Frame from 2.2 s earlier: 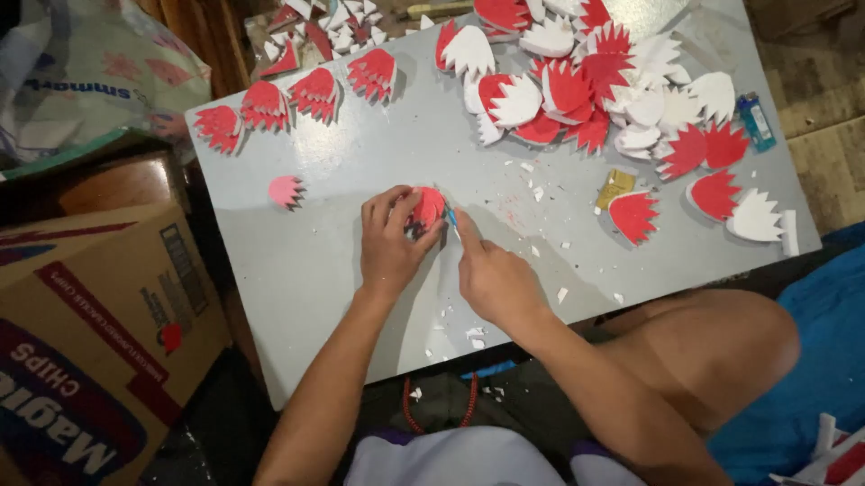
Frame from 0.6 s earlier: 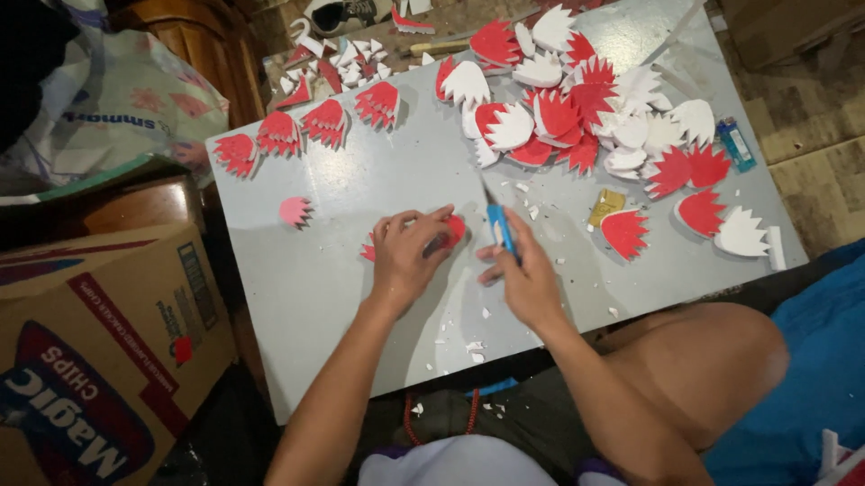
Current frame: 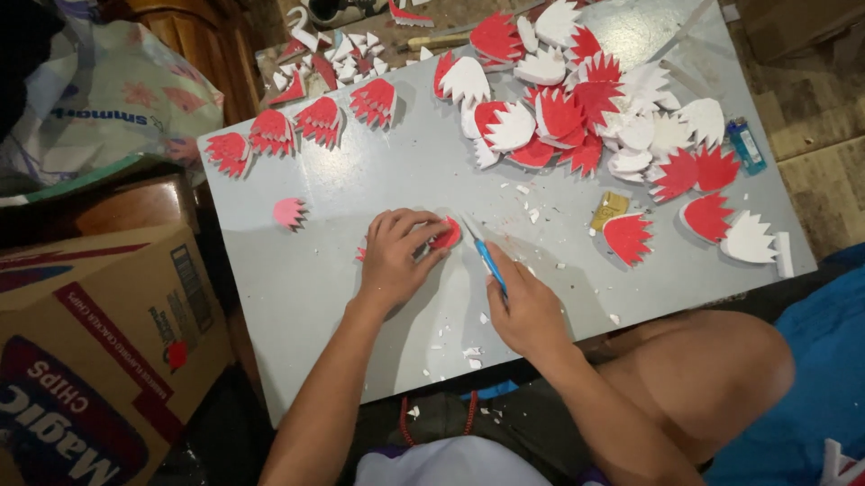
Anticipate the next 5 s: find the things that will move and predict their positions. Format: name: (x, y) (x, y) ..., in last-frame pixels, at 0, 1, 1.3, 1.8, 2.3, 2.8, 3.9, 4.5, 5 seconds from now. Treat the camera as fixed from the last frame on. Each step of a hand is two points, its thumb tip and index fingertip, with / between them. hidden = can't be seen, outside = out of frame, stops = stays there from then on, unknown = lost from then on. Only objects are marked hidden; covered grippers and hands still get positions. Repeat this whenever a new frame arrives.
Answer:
right hand: (492, 283)/(488, 245) (492, 283)/(482, 248) (500, 281)/(489, 250) (498, 279)/(486, 246) (506, 291)/(500, 253) (493, 281)/(486, 248) (489, 277)/(483, 246) (508, 292)/(501, 256) (495, 284)/(487, 249)

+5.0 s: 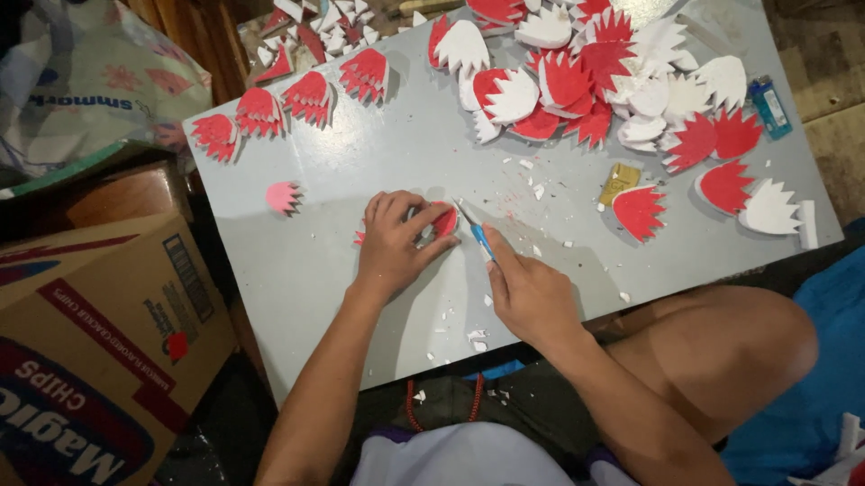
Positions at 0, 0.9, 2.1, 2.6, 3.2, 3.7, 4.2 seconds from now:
blue utility knife: (480, 236) (480, 241) (469, 242) (468, 247) (470, 276) (521, 228) (498, 200)
right hand: (496, 265)/(487, 229) (495, 267)/(486, 227) (485, 273)/(479, 235) (479, 281)/(481, 247) (475, 317)/(482, 275) (513, 244)/(524, 214) (498, 216)/(490, 207)

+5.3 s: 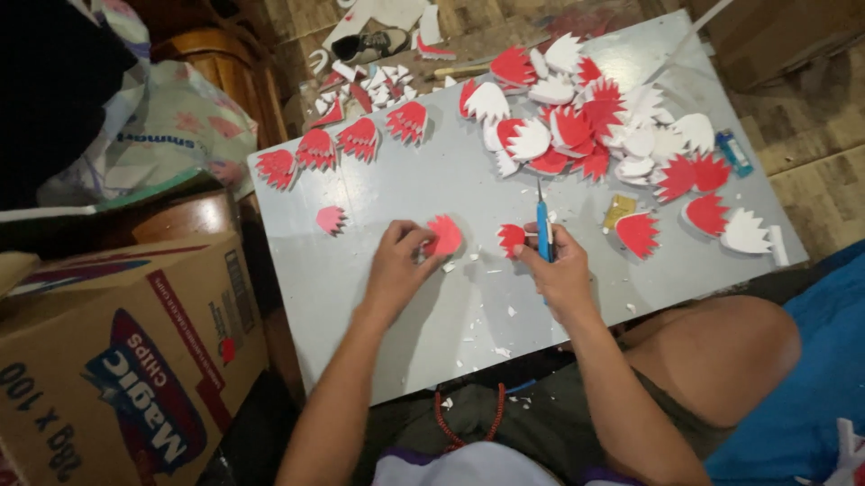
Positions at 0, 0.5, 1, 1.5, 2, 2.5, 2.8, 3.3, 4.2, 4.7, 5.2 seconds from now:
blue utility knife: (543, 227) (525, 211) (530, 212) (522, 213) (527, 211) (525, 210) (526, 208) (525, 211) (505, 257) (504, 254) (503, 250)
layered red foam petal stack: (443, 236) (493, 230) (477, 232) stops
left hand: (445, 264)/(435, 242) (499, 260)/(501, 209) (480, 251)/(485, 217) (477, 246)/(474, 217) (478, 246)/(473, 216) (482, 246)/(475, 217) (486, 246)/(477, 216) (485, 247)/(477, 215) (485, 245)/(482, 223) stops
right hand: (516, 249)/(528, 232) (503, 231)/(515, 217) (515, 228)/(517, 223) (507, 235)/(511, 225) (509, 227)/(518, 224) (508, 228)/(514, 223) (508, 228)/(515, 221) (508, 235)/(514, 225) (516, 284)/(512, 250) (516, 286)/(513, 251) (513, 280)/(511, 246)

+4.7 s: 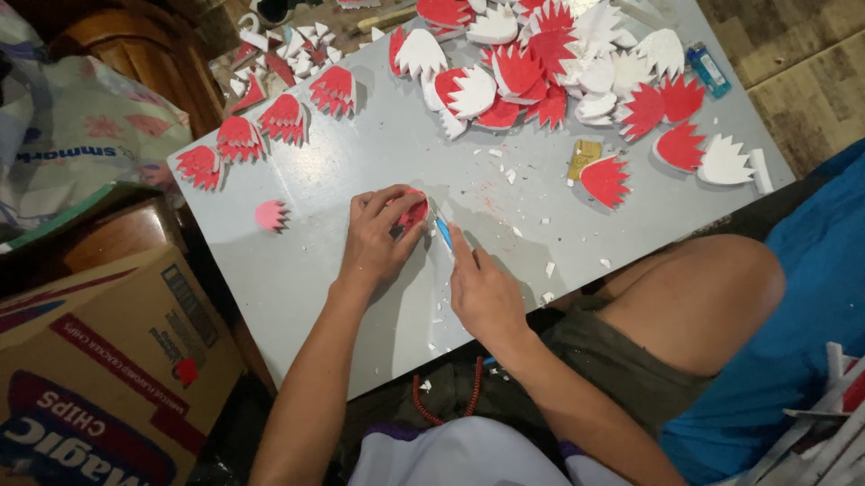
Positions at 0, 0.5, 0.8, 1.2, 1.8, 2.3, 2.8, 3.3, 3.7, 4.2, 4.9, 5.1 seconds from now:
blue utility knife: (443, 231) (443, 225) (442, 225) (449, 233) (455, 227) (451, 230) (464, 251) (452, 180) (463, 192) (468, 206) (483, 196) (514, 194)
layered red foam petal stack: (412, 209) (413, 210) (413, 210) (415, 210) (410, 210) (410, 212) (412, 209) (402, 191) (331, 136) (318, 142) (330, 134) (330, 134)
left hand: (426, 223)/(420, 200) (429, 223)/(420, 202) (428, 225)/(420, 202) (427, 227)/(420, 203) (429, 224)/(424, 199) (429, 221)/(423, 195) (427, 228)/(423, 202) (408, 207)/(400, 186) (342, 146)/(320, 122) (332, 148)/(312, 127) (429, 234)/(409, 203) (472, 386)/(474, 368)
right hand: (462, 263)/(452, 226) (458, 256)/(452, 220) (458, 256)/(451, 220) (463, 266)/(457, 227) (470, 255)/(463, 220) (467, 258)/(459, 222) (476, 289)/(474, 249) (446, 202)/(450, 186) (466, 219)/(465, 207) (455, 230)/(463, 213) (473, 219)/(477, 205) (501, 212)/(503, 193)

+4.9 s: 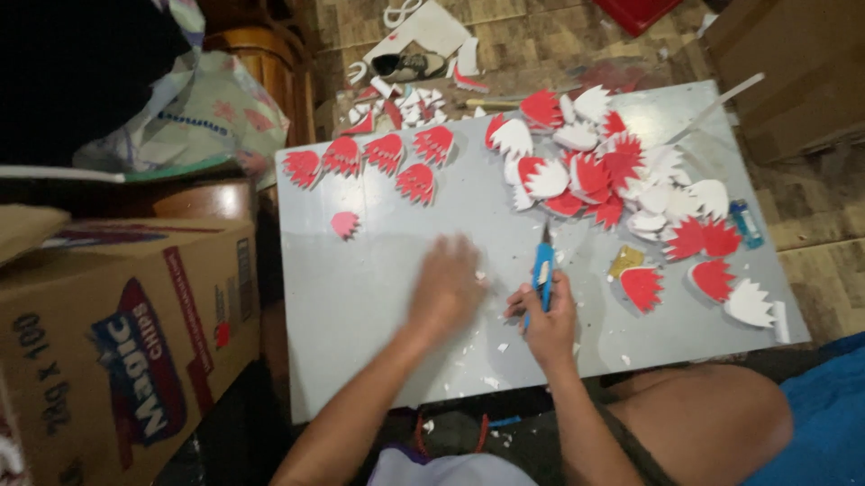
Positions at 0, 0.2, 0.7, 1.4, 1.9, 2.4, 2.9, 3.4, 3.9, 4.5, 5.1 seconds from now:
blue utility knife: (543, 269) (571, 274) (496, 333) (668, 194) (685, 195) (657, 193) (634, 194) (690, 181) (681, 182) (575, 223) (547, 237)
small pink petal cutout: (345, 224) (345, 224) (333, 250) hidden hidden hidden hidden hidden hidden hidden hidden
small red and white foam petal: hidden hidden hidden hidden (596, 231) (519, 240) (517, 239) (525, 244) (542, 242) (500, 291) (495, 253)
small red foam petal: hidden hidden hidden hidden hidden (637, 189) (520, 232) stops
large red foam petal: hidden hidden hidden hidden hidden hidden hidden (633, 206) (623, 211) (614, 233) (614, 233)
left hand: (486, 287)/(473, 256) (502, 434)/(505, 418) (341, 262)/(334, 235) (438, 265)/(440, 233) (593, 229)/(582, 216) (526, 236)/(511, 223) (521, 239)/(514, 218) (528, 267)/(523, 231) (541, 270)/(543, 225) (493, 315)/(497, 279) (497, 276)/(490, 238)
right hand: (529, 286)/(535, 275) (557, 286)/(562, 272) (493, 364)/(497, 359) (652, 217)/(668, 204) (652, 214)/(659, 222) (628, 233)/(653, 215) (617, 222)/(646, 187) (639, 212)/(666, 206) (637, 208)/(656, 207) (554, 256)/(570, 244) (523, 265)/(538, 254)

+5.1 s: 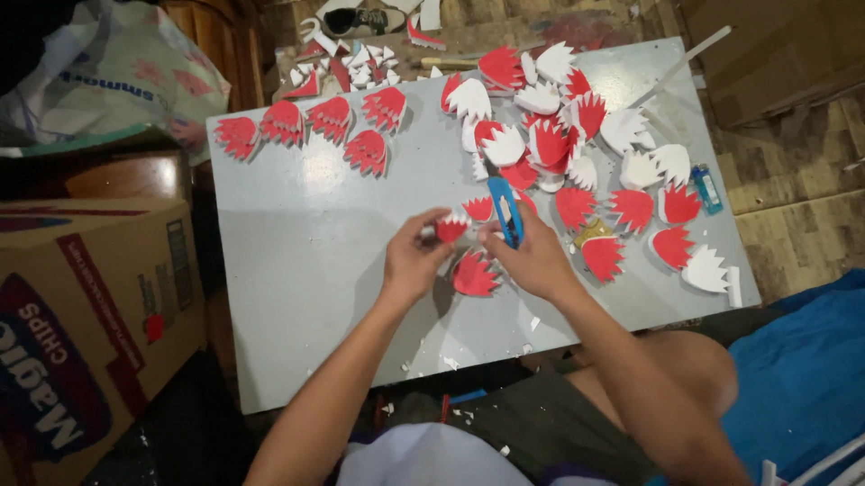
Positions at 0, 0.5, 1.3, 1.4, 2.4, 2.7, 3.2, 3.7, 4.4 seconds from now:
blue utility knife: (504, 209) (493, 234) (466, 250) (465, 252) (466, 254) (465, 252) (463, 250) (463, 249) (480, 257)
small red and white foam petal: (451, 228) (441, 214) stops
large red foam petal: (474, 274) (474, 246) (468, 234) stops
left hand: (454, 252)/(446, 212) (455, 235)/(440, 201) (449, 221)/(442, 207) stops
right hand: (479, 240)/(495, 227) (481, 251)/(479, 254) (460, 267)/(473, 230) (460, 268)/(472, 232) (463, 272)/(473, 237) (460, 269)/(469, 234) (459, 267)/(472, 235) (459, 265)/(472, 235) (477, 284)/(485, 237)

